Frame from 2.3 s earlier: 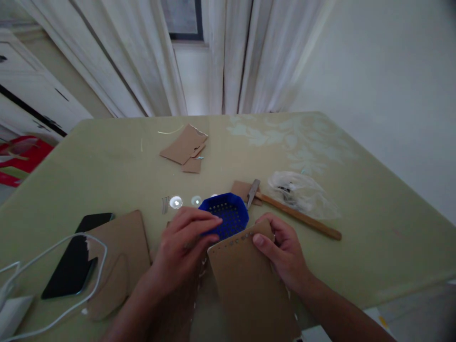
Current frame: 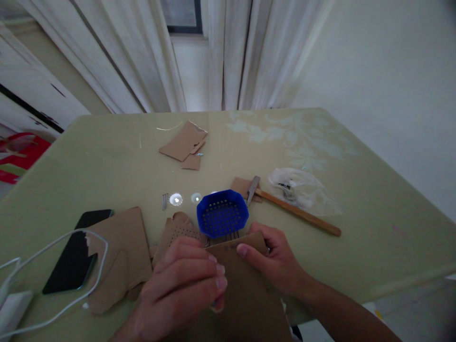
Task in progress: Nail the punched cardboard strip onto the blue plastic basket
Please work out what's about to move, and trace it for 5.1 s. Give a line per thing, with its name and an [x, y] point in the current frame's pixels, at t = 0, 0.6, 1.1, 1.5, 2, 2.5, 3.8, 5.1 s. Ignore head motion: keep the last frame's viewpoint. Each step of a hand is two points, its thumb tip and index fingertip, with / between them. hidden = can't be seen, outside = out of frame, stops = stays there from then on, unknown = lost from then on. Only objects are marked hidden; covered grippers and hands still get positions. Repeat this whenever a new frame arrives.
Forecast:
punched cardboard strip: [249, 294] [246, 291] [247, 289] [248, 286] [246, 288] [245, 292] [248, 288] [249, 284]
steel nail: [216, 258] [159, 200] [162, 200] [162, 200] [162, 200] [162, 200] hidden hidden
steel nail: hidden [233, 237] [234, 235] [235, 236] [232, 243] [231, 251] [157, 199] [159, 200]
steel nail: hidden [237, 236] [238, 234] [238, 235] [236, 242] [235, 249] [238, 233] hidden
steel nail: hidden [240, 234] [241, 233] [242, 234] [238, 240] [238, 246] [241, 232] hidden
steel nail: hidden [243, 234] [244, 233] [244, 233] [241, 238] [241, 244] [245, 231] hidden
left hand: [211, 272]/[218, 272] [158, 196]/[156, 194] [162, 193]/[164, 191] [221, 240]/[227, 234] [222, 241]/[228, 240] [222, 249]/[228, 247] [157, 197]/[156, 196] [217, 232]/[226, 218]
right hand: [237, 246]/[256, 256] [245, 246]/[263, 257] [247, 246]/[263, 255] [250, 241]/[257, 248] [248, 250]/[256, 256] [244, 257]/[260, 265] [249, 239]/[264, 256] [253, 230]/[255, 241]

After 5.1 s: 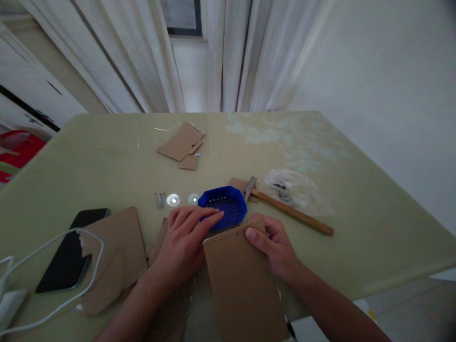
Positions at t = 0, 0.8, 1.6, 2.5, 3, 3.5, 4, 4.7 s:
punched cardboard strip: [244, 282] [238, 294] [242, 294] [256, 302] [256, 308] [258, 309] [252, 283] [252, 286]
steel nail: hidden [229, 242] [224, 238] [229, 258] [232, 269] [232, 280] [167, 207] [152, 200]
steel nail: hidden [232, 241] [229, 233] [232, 245] [232, 249] [233, 254] [244, 230] [242, 231]
steel nail: hidden [234, 240] [232, 233] [235, 244] [236, 249] [237, 253] [248, 229] [245, 230]
left hand: [213, 231]/[222, 217] [225, 249]/[228, 246] [222, 259]/[232, 258] unknown
right hand: [248, 229]/[251, 241] [239, 247]/[248, 257] [237, 242]/[248, 257] [238, 257]/[254, 275] [238, 264]/[251, 280] [240, 269]/[253, 281] [254, 239]/[271, 258] [252, 239]/[267, 257]

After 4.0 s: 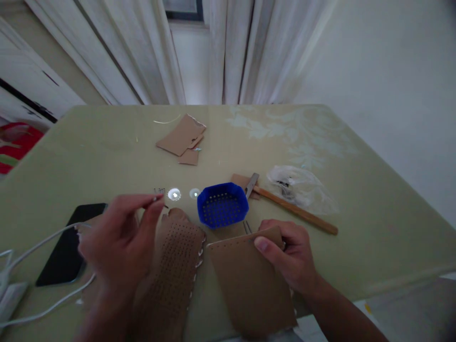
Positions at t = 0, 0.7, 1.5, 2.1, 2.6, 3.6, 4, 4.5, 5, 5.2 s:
punched cardboard strip: [252, 283] [252, 286] [244, 286] [244, 292] [240, 296] [251, 299] [256, 305] [246, 300] [244, 300] [236, 298]
steel nail: [164, 204] [151, 196] [153, 197] [153, 197] [153, 197] hidden hidden hidden hidden hidden
steel nail: [245, 228] [242, 231] [231, 236] [230, 244] [237, 259] [228, 253] [181, 220] [148, 196] [152, 198] [152, 198]
steel nail: [249, 227] [246, 229] [234, 232] [233, 240] [232, 245] [230, 240] [230, 238] [227, 243] [230, 243] [226, 243]
left hand: [151, 194]/[149, 192] [148, 191]/[146, 189] [223, 240]/[228, 232] [221, 241]/[225, 238] [220, 257]/[229, 246] [219, 259]/[233, 260] [228, 293]/[235, 293] [147, 191]/[146, 189] [155, 188]/[159, 183] [200, 225]/[209, 214]
right hand: [255, 239]/[273, 258] [253, 238]/[268, 256] [248, 234]/[246, 248] [245, 247]/[250, 252] [239, 251]/[251, 256] [233, 249]/[244, 259] [231, 253]/[253, 265] [230, 258]/[251, 270] [236, 255]/[245, 264] [245, 252]/[246, 260]

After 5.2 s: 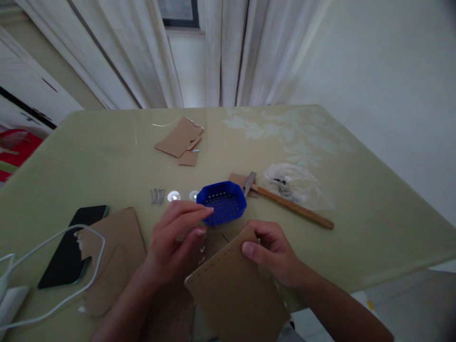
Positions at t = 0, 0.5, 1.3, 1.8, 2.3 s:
steel nail: [225, 238] [229, 238] [239, 256] [226, 249] hidden
left hand: [200, 222]/[209, 211] [218, 233]/[226, 231] [217, 247]/[225, 245] [205, 244]/[218, 226] [204, 242]/[215, 241]
right hand: [244, 245]/[246, 254] [248, 241]/[245, 251] [240, 246]/[242, 258] [233, 242]/[245, 254] [244, 226]/[246, 235]

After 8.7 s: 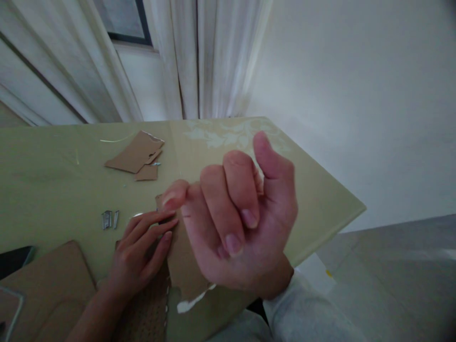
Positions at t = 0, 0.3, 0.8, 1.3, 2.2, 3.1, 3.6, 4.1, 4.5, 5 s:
punched cardboard strip: [184, 255] [184, 255] [184, 255] [185, 253] [185, 237] [183, 236] [183, 241] [185, 248] stops
steel nail: hidden hidden hidden hidden hidden hidden [111, 220] [107, 208] [146, 216] [149, 220]
left hand: [164, 238]/[177, 227] [167, 234]/[179, 224] [171, 235]/[182, 225] [177, 240]/[188, 230] [172, 238]/[185, 227] [103, 221]/[102, 228] [105, 224]/[104, 229] [106, 214]/[112, 208] [145, 217]/[149, 215] [152, 218]/[158, 216]
right hand: [259, 110]/[240, 199] [234, 120]/[235, 183] [264, 101]/[272, 180] [184, 188]/[191, 188] [179, 201]/[182, 194] [178, 203]/[180, 199] [174, 209]/[177, 204] [173, 212]/[174, 206] stops

